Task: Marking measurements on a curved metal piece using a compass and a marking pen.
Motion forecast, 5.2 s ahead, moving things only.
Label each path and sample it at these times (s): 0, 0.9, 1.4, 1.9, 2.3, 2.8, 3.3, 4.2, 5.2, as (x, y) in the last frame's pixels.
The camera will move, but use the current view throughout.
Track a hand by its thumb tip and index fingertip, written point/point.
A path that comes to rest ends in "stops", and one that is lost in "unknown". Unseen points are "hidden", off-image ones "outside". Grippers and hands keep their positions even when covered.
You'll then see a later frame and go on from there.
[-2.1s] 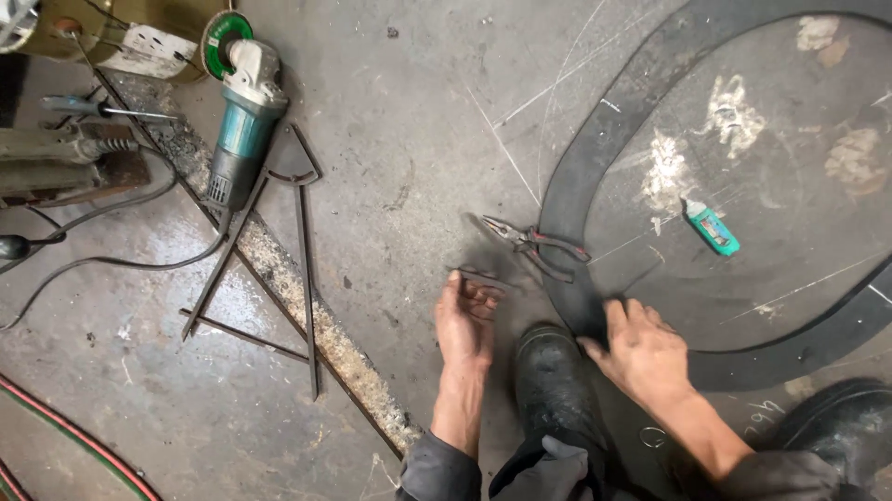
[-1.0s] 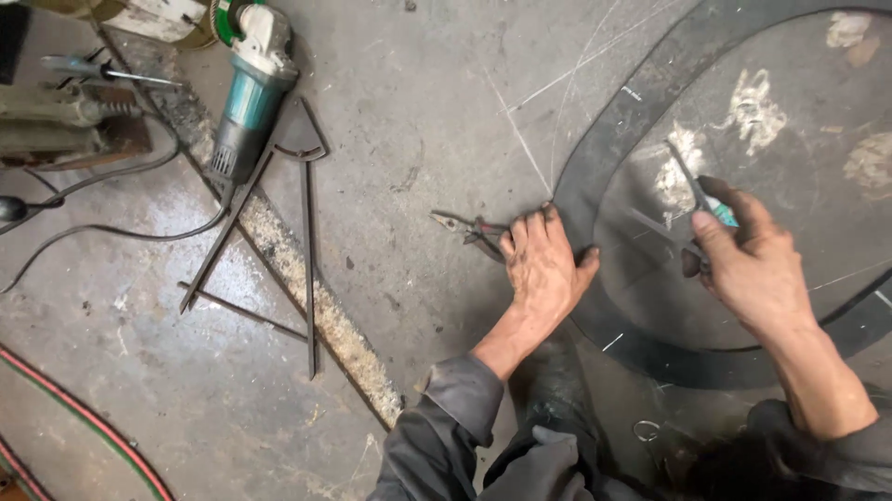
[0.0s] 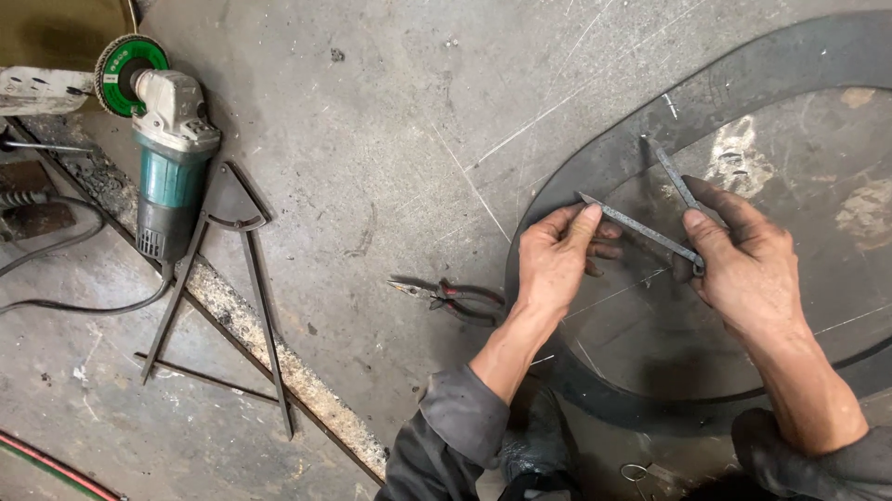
small metal compass: (666, 223) (664, 218) (657, 214) (668, 210) (525, 274) (443, 309) (452, 315) (514, 346) (593, 267)
teal marking pen: (706, 293) (706, 293) (706, 293) (706, 293) (706, 293) (622, 230) (609, 224) (625, 272) (591, 283)
left hand: (593, 209)/(606, 216) (597, 208)/(612, 220) (589, 200)/(607, 216) (600, 209)/(620, 225) (503, 259)/(525, 255) (397, 319)/(408, 317) (402, 320)/(414, 320) (449, 331)/(470, 330) (542, 262)/(567, 263)
right hand: (689, 215)/(685, 187) (688, 213)/(686, 188) (680, 209)/(681, 187) (695, 205)/(704, 184) (697, 294)/(739, 272) (624, 239)/(637, 225) (613, 234)/(624, 218) (627, 272)/(647, 254) (612, 259)/(618, 236)

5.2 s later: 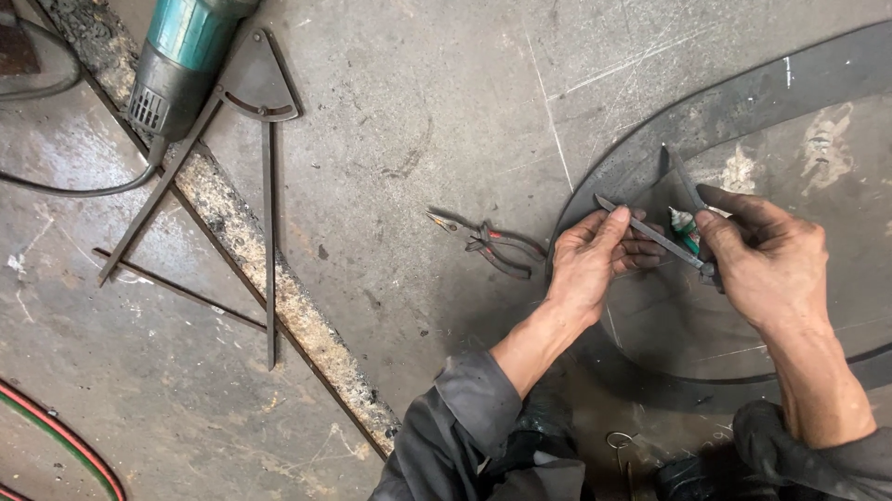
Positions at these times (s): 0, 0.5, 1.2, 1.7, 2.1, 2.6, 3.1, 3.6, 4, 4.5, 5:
small metal compass: (675, 225) (673, 224) (693, 219) (480, 223) (468, 232) (473, 232) (482, 235) (555, 281) (630, 287) (630, 268) (628, 268)
teal marking pen: (687, 232) (687, 232) (687, 232) (673, 242) (629, 230) (629, 227) (627, 221) (657, 297) stops
left hand: (619, 212)/(641, 218) (619, 211)/(640, 218) (633, 218)/(658, 231) (422, 237)/(441, 235) (414, 249)/(433, 244) (420, 247)/(439, 244) (429, 247)/(446, 248) (487, 276)/(511, 279) (583, 287)/(608, 292) (581, 266)/(607, 272) (579, 266)/(606, 272)
right hand: (703, 218)/(709, 197) (706, 214)/(714, 194) (713, 201)/(720, 184) (671, 257)/(698, 237) (636, 241)/(645, 224) (637, 238)/(646, 224) (632, 226)/(650, 224) (692, 280)/(714, 260) (651, 284)/(654, 257) (651, 258)/(652, 233) (650, 256)/(651, 232)

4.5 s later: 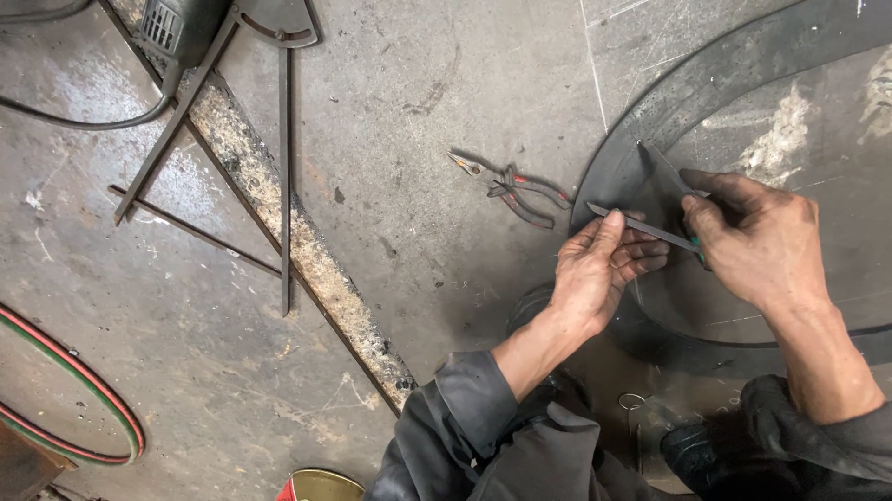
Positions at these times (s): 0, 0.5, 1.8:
small metal compass: (666, 216) (664, 215) (672, 295)
left hand: (613, 214)/(640, 221) (611, 214)/(639, 222) (603, 294)/(627, 307)
right hand: (692, 203)/(694, 177) (691, 201)/(694, 177) (701, 252)/(712, 243)

